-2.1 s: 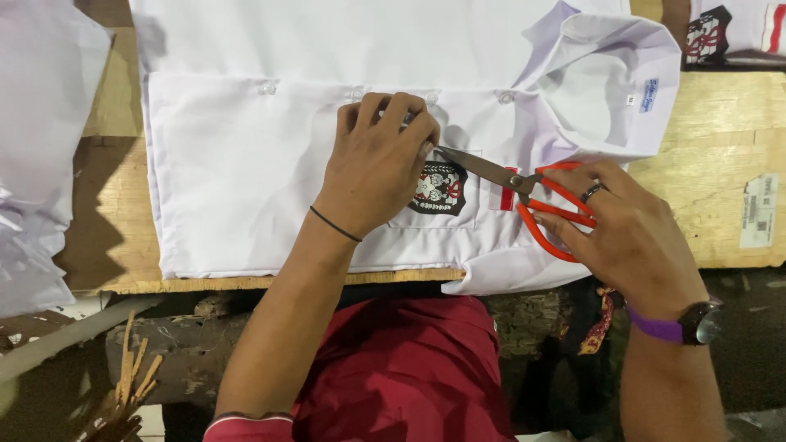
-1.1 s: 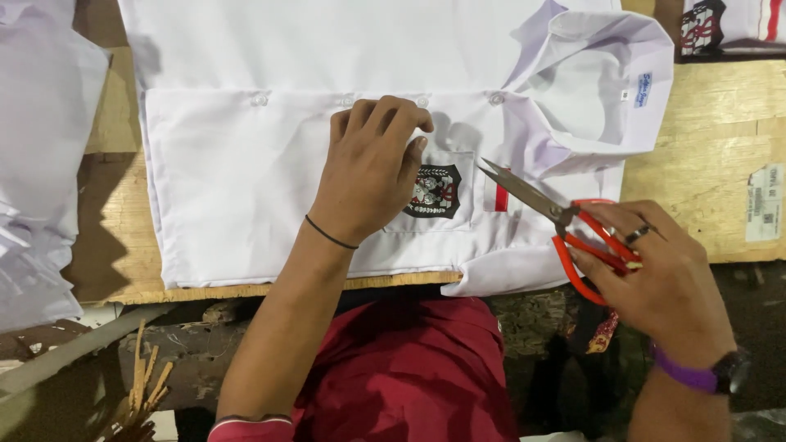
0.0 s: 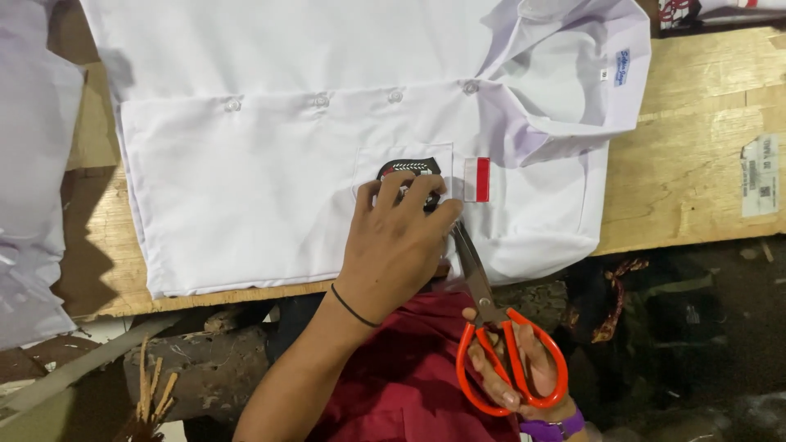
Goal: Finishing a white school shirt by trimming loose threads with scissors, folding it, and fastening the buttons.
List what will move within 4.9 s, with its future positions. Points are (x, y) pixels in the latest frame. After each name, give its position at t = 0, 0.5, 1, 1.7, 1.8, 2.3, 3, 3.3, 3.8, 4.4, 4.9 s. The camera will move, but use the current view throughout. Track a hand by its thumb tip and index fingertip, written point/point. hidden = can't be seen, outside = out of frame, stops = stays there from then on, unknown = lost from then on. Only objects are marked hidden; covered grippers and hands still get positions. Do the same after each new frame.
red-handled scissors: (489, 312) (485, 317) (482, 307) (490, 303) (492, 302) (489, 299) (486, 295) (487, 297) (498, 317) (488, 323) (475, 311)
left hand: (425, 219)/(449, 213) (434, 213)/(448, 211) (438, 212)/(444, 200) (428, 221)/(444, 205) (439, 245)/(444, 205) (447, 263)/(444, 203) (445, 257)/(445, 200) (438, 220)/(444, 199) (428, 229)/(447, 217) (429, 228)/(455, 217) (435, 221)/(451, 216)
right hand: (519, 328)/(465, 314) (473, 347)/(485, 301) (474, 340)/(495, 295) (479, 338)/(506, 291) (480, 335)/(507, 290) (479, 333)/(502, 285) (484, 333)/(500, 287) (484, 332)/(501, 290) (494, 335)/(487, 299) (507, 346)/(469, 317) (505, 326)/(456, 312)

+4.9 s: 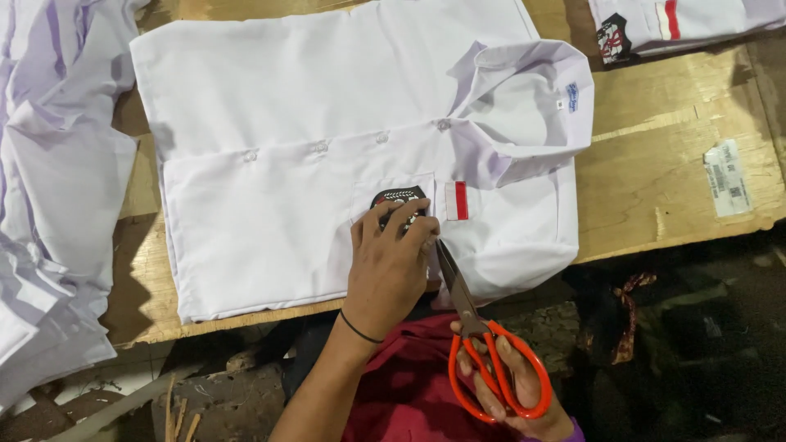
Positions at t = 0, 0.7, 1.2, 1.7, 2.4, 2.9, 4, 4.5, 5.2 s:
red-handled scissors: (472, 325) (473, 319) (471, 313) (487, 294) (484, 297) (464, 307) (513, 328) (532, 336) (503, 326)
left hand: (420, 239)/(433, 233) (424, 237)/(432, 235) (424, 240)/(436, 237) (426, 271)/(432, 237) (418, 260)/(429, 240) (413, 246)/(429, 242) (324, 337)/(326, 358) (330, 383)/(317, 349) (325, 358)/(333, 352)
right hand: (500, 338)/(454, 328) (520, 334)/(475, 325) (535, 340)/(490, 330) (501, 298)/(476, 299) (507, 293)/(469, 294) (523, 321)/(476, 311) (543, 339)/(502, 328) (543, 358)/(512, 339) unknown

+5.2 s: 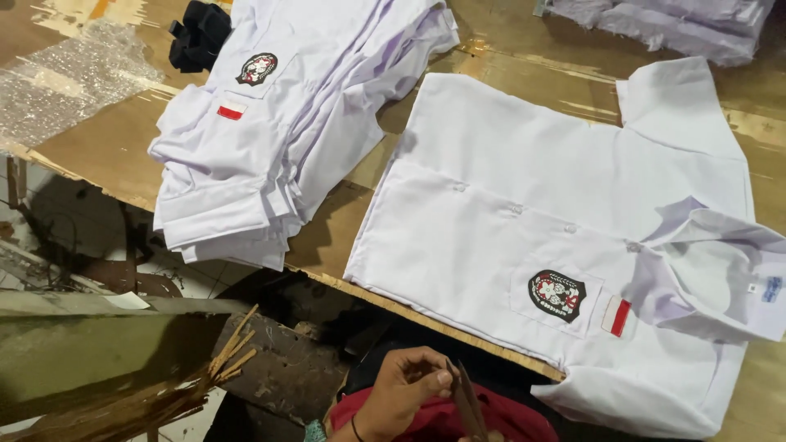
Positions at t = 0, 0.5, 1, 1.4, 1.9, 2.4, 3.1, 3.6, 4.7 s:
red-handled scissors: outside (548, 437) (578, 438) (608, 430) (561, 415) (572, 417) (581, 429) (594, 430) (592, 435)
left hand: (449, 371)/(454, 370) outside (369, 355)/(381, 339) (363, 290)/(362, 282) (394, 234)/(392, 227) (391, 361)/(400, 351) (413, 293)/(421, 249) (403, 254)/(395, 212) (305, 266)/(301, 259)

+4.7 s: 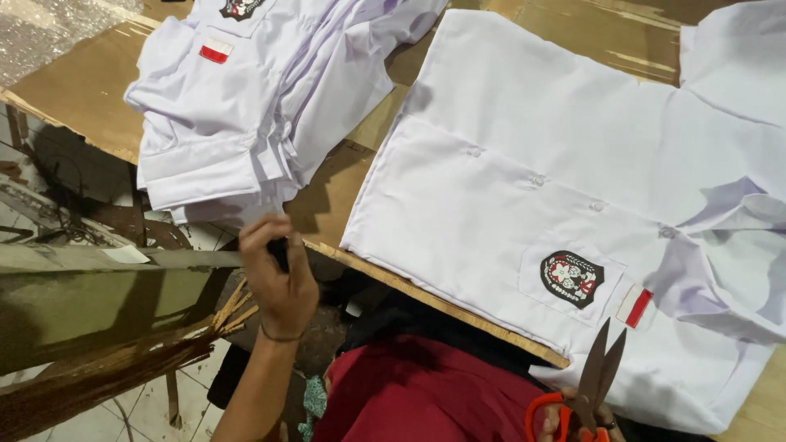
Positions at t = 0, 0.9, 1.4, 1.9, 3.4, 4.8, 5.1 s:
red-handled scissors: (585, 406) (589, 391) (578, 389) (559, 336) (543, 255) (560, 259) (550, 256)
white school shirt: (577, 199) (577, 199) (577, 199) (577, 199) (566, 182) (571, 180) (571, 177)
left hand: (293, 236)/(288, 228) (417, 363)/(423, 322) (465, 209)/(481, 184) (522, 167)/(527, 146) (523, 151)/(534, 145) (525, 159)/(528, 144) (534, 152)/(526, 137)
right hand: (562, 419)/(562, 421) (556, 384)/(561, 387) (547, 388)/(572, 382) (565, 362)/(537, 326) (553, 262)/(520, 254) (536, 281)/(562, 258) (531, 283)/(561, 251)

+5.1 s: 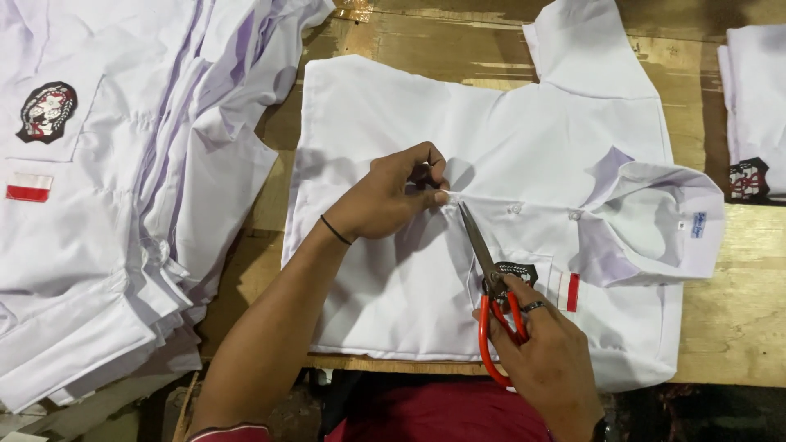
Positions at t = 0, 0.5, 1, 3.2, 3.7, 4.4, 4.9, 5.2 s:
red-handled scissors: (495, 285) (492, 284) (499, 286) hidden outside (777, 351) stops
left hand: (446, 196)/(433, 185) (444, 196)/(434, 185) (442, 197)/(439, 193) (460, 438)/(456, 382) outside/(453, 414) (319, 151)/(314, 105) (348, 68)/(331, 52) (317, 107)/(298, 111)

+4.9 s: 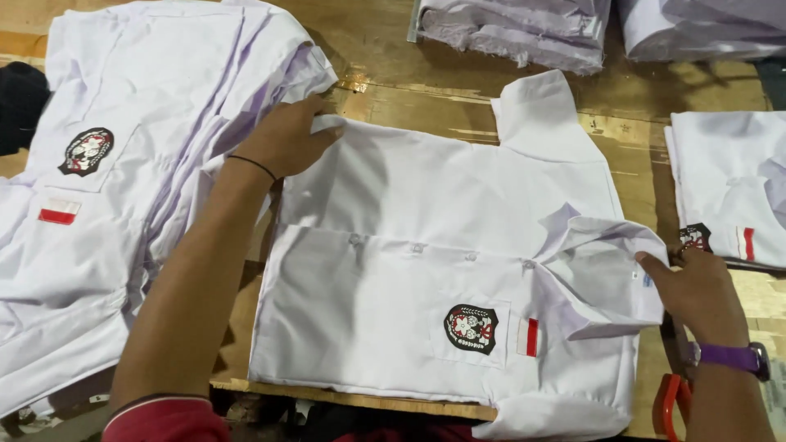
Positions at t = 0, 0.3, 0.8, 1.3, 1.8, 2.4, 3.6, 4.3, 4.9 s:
white school shirt: (448, 254) (458, 249) (450, 248) (461, 273) (423, 318) (418, 307) (432, 294) stops
left hand: (340, 129)/(329, 115) (310, 160)/(294, 161) (277, 280)/(240, 237) (314, 355)/(297, 326) (276, 370)/(250, 342) (539, 278)/(534, 260) (569, 301)/(573, 288) (552, 297)/(573, 290) (561, 318)/(579, 295)
right hand: (642, 255)/(657, 273) (662, 198)/(683, 216) (604, 188)/(619, 160) (602, 270)/(612, 271) (559, 333)/(565, 315) (573, 342)/(570, 320) (580, 308)/(572, 298) (575, 309)/(571, 299) (575, 309)/(584, 304)

